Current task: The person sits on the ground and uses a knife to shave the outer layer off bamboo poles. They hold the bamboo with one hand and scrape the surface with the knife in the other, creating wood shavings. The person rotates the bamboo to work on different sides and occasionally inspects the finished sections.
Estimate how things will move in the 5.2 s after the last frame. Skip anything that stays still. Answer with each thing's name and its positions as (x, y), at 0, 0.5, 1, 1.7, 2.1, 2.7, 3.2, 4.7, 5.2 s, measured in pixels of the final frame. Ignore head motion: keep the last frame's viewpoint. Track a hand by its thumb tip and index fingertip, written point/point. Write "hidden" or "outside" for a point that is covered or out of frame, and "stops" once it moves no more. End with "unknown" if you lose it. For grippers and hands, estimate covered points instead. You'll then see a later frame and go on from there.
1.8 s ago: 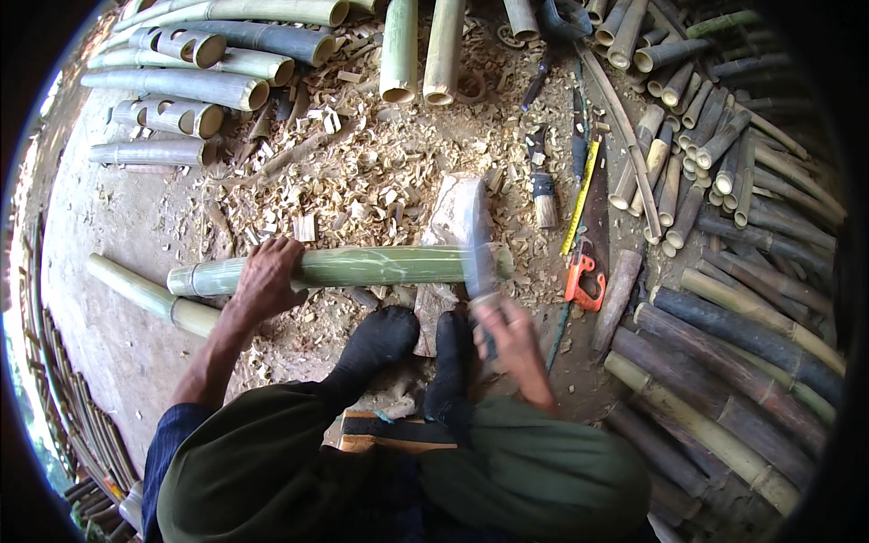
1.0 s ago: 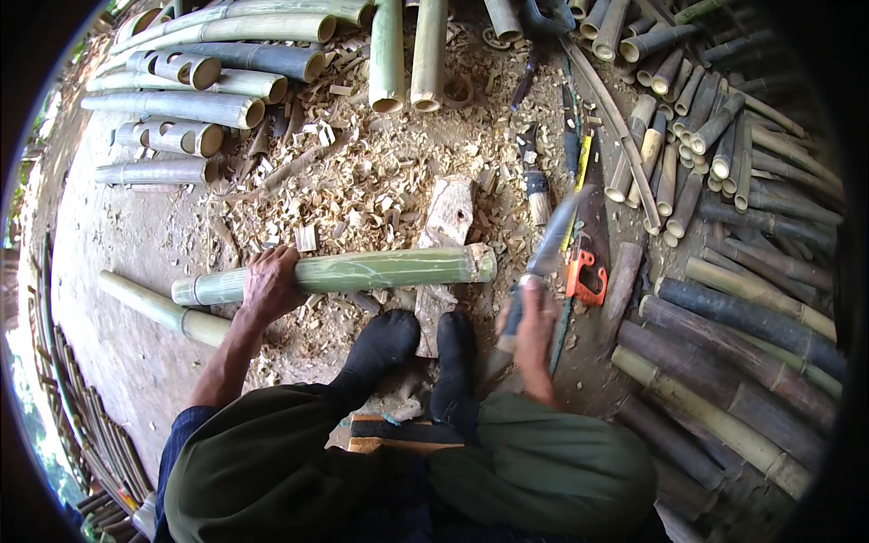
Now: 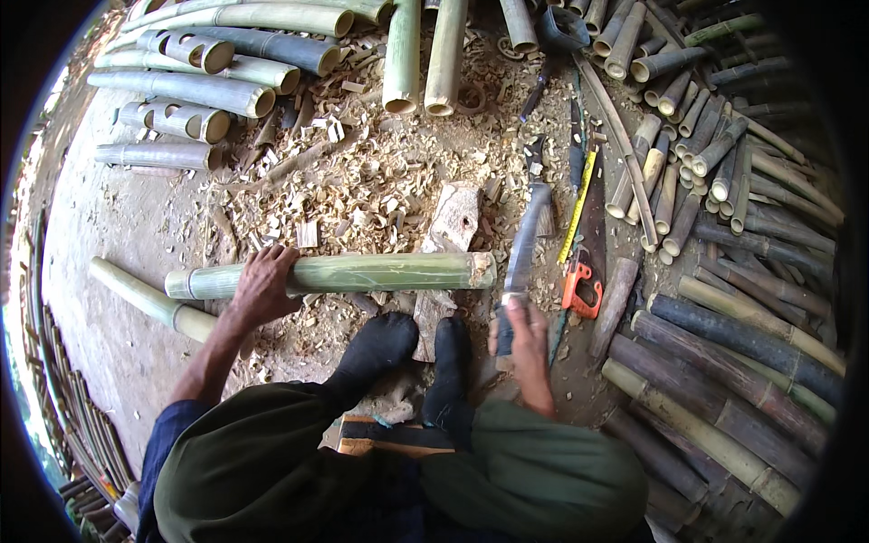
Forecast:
large knife with dark handle: (519, 271) (545, 276) (426, 294) (477, 272) (412, 296) (539, 270) (477, 272) (513, 268) (482, 275)
left hand: (299, 298)/(294, 258) (291, 288)/(288, 266) (296, 286)/(286, 266) (286, 283)/(283, 268) (281, 284)/(279, 269) (283, 284)/(283, 267) (286, 288)/(288, 266) (302, 285)/(293, 261) (303, 282)/(293, 261)
right hand: (512, 298)/(501, 306) (533, 290)/(519, 294) (451, 330)/(451, 337) (479, 313)/(476, 317) (441, 336)/(444, 338) (527, 288)/(514, 292) (470, 306)/(467, 312) (508, 295)/(499, 302) (474, 305)/(472, 311)

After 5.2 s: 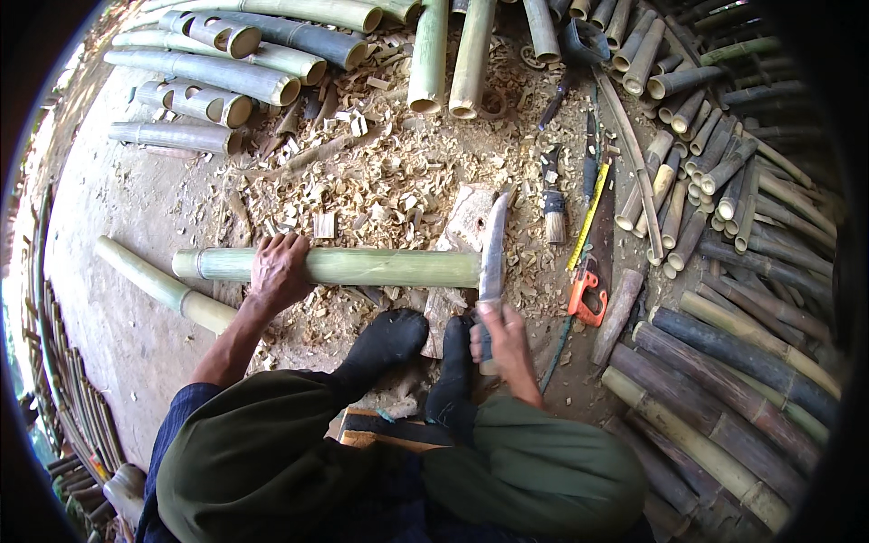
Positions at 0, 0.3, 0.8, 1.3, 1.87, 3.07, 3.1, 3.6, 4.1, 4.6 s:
large knife with dark handle: (492, 276) (501, 278) (445, 282) (540, 273) (501, 272) (540, 268) (549, 272) (417, 304) (536, 272) (495, 271)
left hand: (313, 273)/(305, 252) (310, 271)/(306, 249) (304, 267)/(304, 248) (299, 286)/(300, 257) (301, 282)/(301, 255) (302, 273)/(299, 255) (302, 273)/(299, 255) (304, 293)/(303, 269) (305, 276)/(299, 260) (304, 269)/(298, 256)
right hand: (483, 304)/(480, 311) (494, 301)/(485, 308) (455, 319)/(453, 323) (531, 290)/(517, 296) (498, 300)/(491, 307) (507, 293)/(497, 296) (517, 289)/(506, 293) (441, 335)/(442, 341) (529, 294)/(516, 300) (489, 298)/(485, 307)

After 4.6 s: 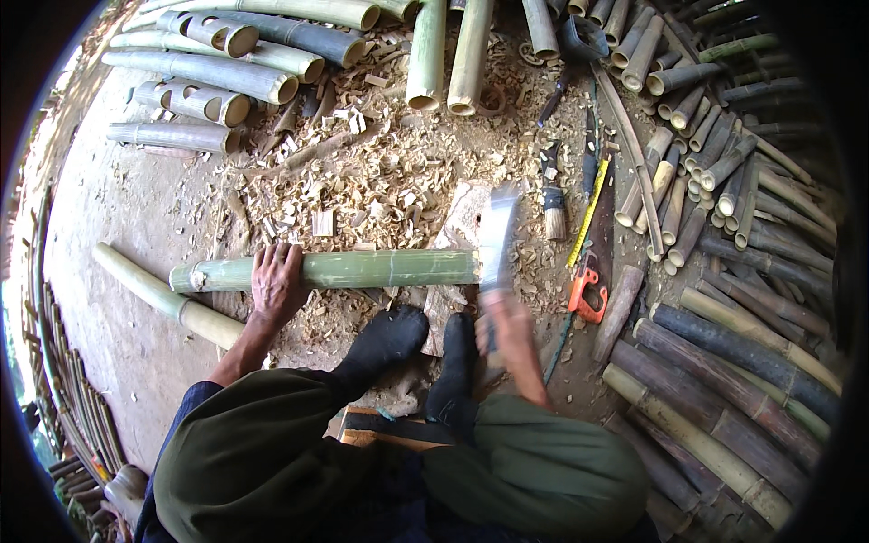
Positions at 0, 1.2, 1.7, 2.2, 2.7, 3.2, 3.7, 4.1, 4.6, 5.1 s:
green bamboo pole: (335, 269) (332, 267) (334, 266) (331, 266) (328, 267) (333, 269) (328, 272) (332, 272) (330, 272) (320, 98)
large knife with dark handle: (496, 269) (500, 265) (521, 268) (484, 267) (520, 267) (472, 290) (415, 291) (417, 295) (515, 265) (600, 270)
left hand: (303, 268)/(298, 255) (298, 273)/(298, 255) (298, 276)/(301, 255) (297, 283)/(305, 258) (292, 287)/(299, 259) (299, 276)/(294, 256) (303, 280)/(293, 254) (303, 281)/(293, 249) (302, 281)/(290, 252) (299, 161)/(297, 125)
right hand: (489, 295)/(486, 305) (496, 296)/(490, 304) (513, 291)/(502, 295) (481, 300)/(477, 304) (513, 291)/(501, 298) (471, 310)/(466, 319) (446, 324)/(444, 327) (443, 328)/(441, 331) (504, 291)/(494, 295) (585, 285)/(574, 285)

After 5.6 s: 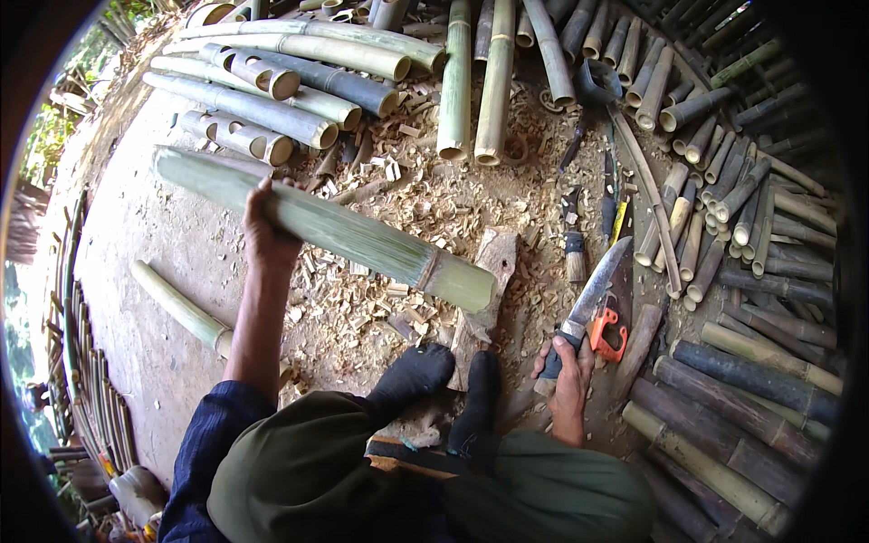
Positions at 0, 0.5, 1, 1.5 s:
green bamboo pole: (333, 228) (238, 209) (232, 253) (221, 257)
large knife with dark handle: (584, 308) (473, 253) (424, 249) (433, 254)
left hand: (260, 182)/(274, 180) (211, 189)/(220, 181) (226, 244)/(206, 225) (231, 272)/(203, 218)
right hand: (558, 337)/(561, 335) (476, 298)/(485, 273) (424, 270)/(437, 259) (425, 282)/(437, 270)

